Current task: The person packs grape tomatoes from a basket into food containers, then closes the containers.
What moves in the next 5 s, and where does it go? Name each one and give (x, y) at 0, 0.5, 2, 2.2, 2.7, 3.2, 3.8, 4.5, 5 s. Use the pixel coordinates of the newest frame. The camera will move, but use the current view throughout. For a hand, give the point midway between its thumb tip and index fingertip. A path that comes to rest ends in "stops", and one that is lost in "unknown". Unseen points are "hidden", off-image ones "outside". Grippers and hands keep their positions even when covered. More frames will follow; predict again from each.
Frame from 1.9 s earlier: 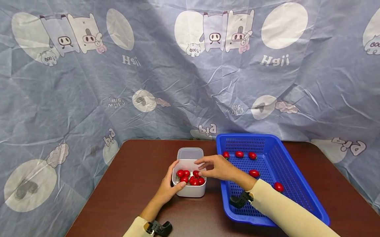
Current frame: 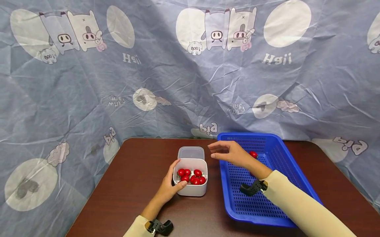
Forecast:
right hand: (214, 152) (222, 148) (232, 152) (232, 153) (232, 155) (232, 157) stops

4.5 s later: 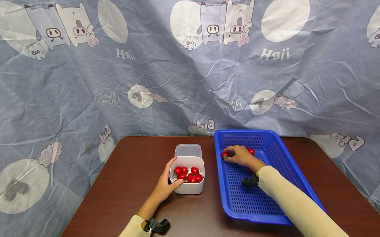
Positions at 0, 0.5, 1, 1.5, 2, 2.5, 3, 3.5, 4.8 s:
red grape tomato: (224, 155) (225, 155) (225, 155) (225, 155) (226, 152) (227, 148) (228, 143) (222, 139) (198, 155)
right hand: (228, 156) (228, 156) (229, 156) (229, 156) (230, 153) (231, 149) (231, 144) (225, 140) (202, 156)

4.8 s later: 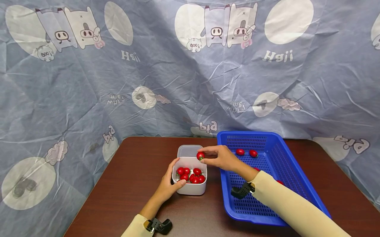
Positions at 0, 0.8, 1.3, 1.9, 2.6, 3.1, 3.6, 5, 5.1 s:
red grape tomato: (201, 155) (199, 160) (199, 161) (201, 179) stops
right hand: (205, 157) (202, 162) (202, 162) (202, 162) (204, 157) (216, 150) (228, 145) (243, 149) (243, 150)

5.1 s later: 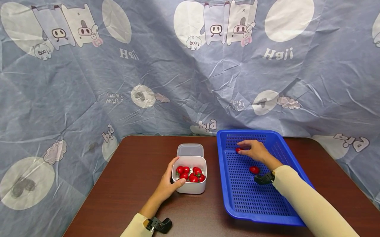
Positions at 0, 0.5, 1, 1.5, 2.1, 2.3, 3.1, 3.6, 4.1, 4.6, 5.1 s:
red grape tomato: (239, 150) (239, 151) (239, 152) (240, 154) (240, 154) (240, 154) (239, 150) (237, 146) (238, 140) (227, 139) (214, 143)
right hand: (243, 148) (243, 151) (243, 153) (243, 155) (243, 155) (244, 155) (242, 152) (241, 147) (241, 141) (231, 140) (218, 146)

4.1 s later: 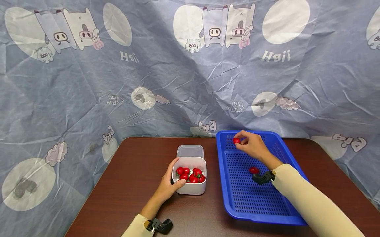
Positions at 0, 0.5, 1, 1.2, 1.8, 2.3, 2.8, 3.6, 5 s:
red grape tomato: (237, 141) (226, 139) (214, 144) (210, 148) (201, 156) (198, 160) (197, 161) (192, 167) (192, 167)
right hand: (240, 142) (230, 141) (217, 146) (213, 149) (205, 158) (203, 161) (202, 163) (201, 163) (218, 147)

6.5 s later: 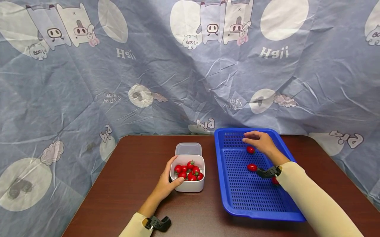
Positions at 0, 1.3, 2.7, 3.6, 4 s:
red grape tomato: (251, 149) (250, 150) (245, 145) (226, 139) (214, 142)
right hand: (249, 137) (251, 149) (248, 145) (228, 138) (217, 143)

